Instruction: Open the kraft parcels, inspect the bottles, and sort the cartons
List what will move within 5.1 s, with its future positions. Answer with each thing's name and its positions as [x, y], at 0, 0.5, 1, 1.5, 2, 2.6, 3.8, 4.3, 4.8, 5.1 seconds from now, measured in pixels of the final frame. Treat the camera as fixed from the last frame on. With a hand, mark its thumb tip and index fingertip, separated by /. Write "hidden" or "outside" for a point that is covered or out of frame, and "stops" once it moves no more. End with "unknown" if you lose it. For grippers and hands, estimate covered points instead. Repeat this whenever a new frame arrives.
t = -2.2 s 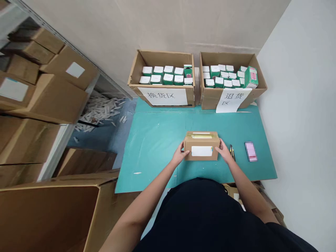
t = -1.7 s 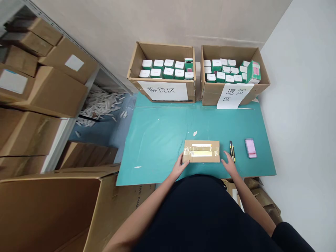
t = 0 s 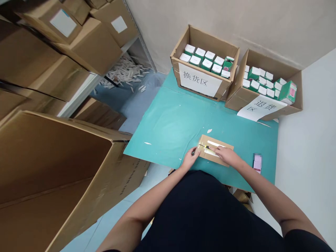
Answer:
black and yellow utility knife: [213, 149] [213, 150] [214, 151] [218, 153] [230, 158] [241, 164] [237, 166] [237, 168] [235, 172] [235, 174]
left hand: [199, 151]/[198, 147] [199, 152]/[198, 148] [198, 152]/[198, 148] [199, 152]/[198, 148] [198, 152]/[197, 148] [197, 152]/[197, 147] [206, 162]/[217, 145] stops
right hand: [217, 153]/[208, 148] [219, 154]/[209, 149] [220, 155]/[210, 150] [224, 157]/[213, 151] [238, 162]/[225, 156] [254, 170]/[238, 163] [237, 168]/[236, 160] [236, 171]/[235, 162] [236, 178]/[234, 167] [236, 179]/[234, 168]

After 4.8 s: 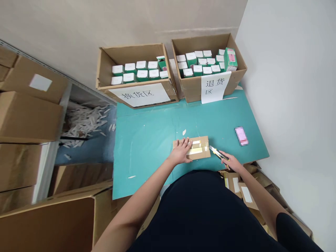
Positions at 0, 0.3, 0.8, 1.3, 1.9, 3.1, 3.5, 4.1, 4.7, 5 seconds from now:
black and yellow utility knife: [220, 155] [220, 157] [220, 163] [215, 144] [214, 136] [219, 147] [221, 148] [222, 150] [222, 154] [222, 160]
left hand: [191, 161]/[193, 143] [191, 161]/[193, 142] [192, 160]/[193, 141] [190, 152]/[185, 138] [184, 138]/[184, 130] [191, 161]/[193, 140] stops
right hand: [221, 160]/[218, 150] [222, 161]/[219, 152] [221, 166]/[219, 157] [214, 144]/[214, 145] [213, 137]/[214, 137] [218, 152]/[218, 143] [220, 153]/[219, 144] [222, 156]/[219, 146] [223, 159]/[221, 149] [222, 164]/[219, 155]

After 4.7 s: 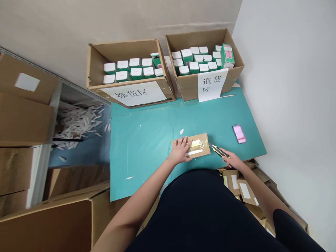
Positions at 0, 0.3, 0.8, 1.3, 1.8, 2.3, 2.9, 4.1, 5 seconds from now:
black and yellow utility knife: [220, 153] [220, 159] [229, 149] [223, 137] [218, 133] [216, 139] stops
left hand: [190, 159]/[192, 140] [189, 159]/[191, 140] [190, 159]/[192, 140] [186, 160]/[188, 149] [186, 160]/[190, 153] [187, 158]/[191, 152] [188, 157]/[191, 150] [188, 159]/[192, 156] [192, 159]/[193, 152]
right hand: [222, 158]/[219, 148] [220, 163]/[218, 154] [229, 155]/[230, 147] [223, 140]/[224, 138] [213, 137]/[213, 132] [196, 147]/[191, 139] [195, 141]/[190, 135] [193, 132]/[192, 130] [193, 132]/[186, 131]

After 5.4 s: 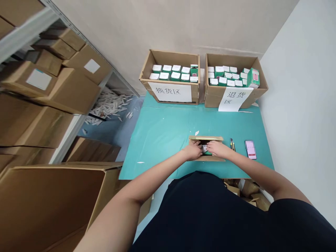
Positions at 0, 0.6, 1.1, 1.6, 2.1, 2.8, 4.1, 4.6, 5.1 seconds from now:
small kraft parcel box: [206, 149] [204, 149] [205, 148] [205, 148] [205, 148] [207, 147] [207, 133] stops
green and white carton: [206, 150] [206, 150] [203, 148] [201, 148] [201, 147] [201, 145] [207, 176] [204, 163] [202, 151]
left hand: [201, 154]/[201, 153] [188, 148]/[191, 145] [192, 151]/[194, 141] [191, 149]/[192, 139] [188, 149]/[191, 139] [196, 153]/[196, 140] [200, 180]/[212, 169] [199, 167]/[208, 158] [199, 153]/[206, 145]
right hand: [209, 152]/[206, 151] [219, 149]/[218, 146] [215, 153]/[211, 143] [211, 154]/[207, 142] [210, 150]/[205, 140] [208, 155]/[206, 141] [208, 178]/[206, 161] [203, 165]/[201, 153] [200, 154]/[202, 144]

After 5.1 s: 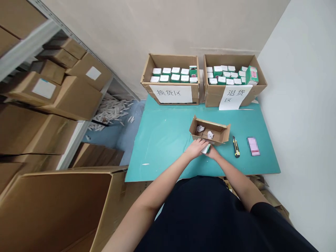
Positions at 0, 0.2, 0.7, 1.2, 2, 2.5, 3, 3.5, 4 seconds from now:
green and white carton: [206, 149] [205, 148] [200, 148] [196, 153] [199, 151] [201, 153] [201, 152] [199, 151] [196, 149]
left hand: [203, 151]/[209, 143] [203, 155]/[208, 142] [199, 155]/[197, 140] [199, 162]/[191, 144] [201, 154]/[197, 143] [196, 150]/[196, 149] [196, 150]/[194, 150] [195, 149]/[193, 150] [193, 148]/[192, 148]
right hand: [203, 152]/[204, 142] [202, 155]/[205, 145] [203, 157]/[204, 143] [200, 159]/[200, 148] [201, 148]/[199, 147] [201, 153]/[201, 151] [206, 155]/[201, 149] [202, 153]/[198, 150] [207, 151]/[200, 136]

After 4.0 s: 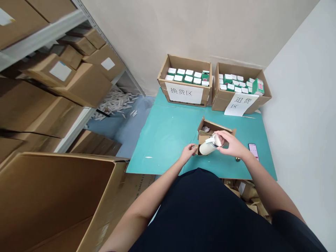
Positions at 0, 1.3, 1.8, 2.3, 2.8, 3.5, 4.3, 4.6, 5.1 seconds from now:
cream bottle with pale blue lid: [211, 145] [206, 151] [209, 150] [208, 149] [201, 149] [204, 150] [202, 151] [204, 154] [208, 147]
left hand: [199, 146]/[197, 146] [197, 162]/[209, 155] [198, 162]/[208, 153] [202, 166]/[206, 151] [190, 160]/[206, 154] [195, 160]/[205, 152] [190, 158]/[202, 154] [194, 159]/[200, 151] [201, 148]/[198, 143]
right hand: [217, 147]/[212, 133] [218, 140]/[205, 128] [221, 142]/[210, 132] [216, 141]/[211, 125] [217, 138]/[206, 123] [211, 146]/[209, 126] [206, 146]/[203, 125] [208, 156]/[207, 137] [209, 154]/[209, 139]

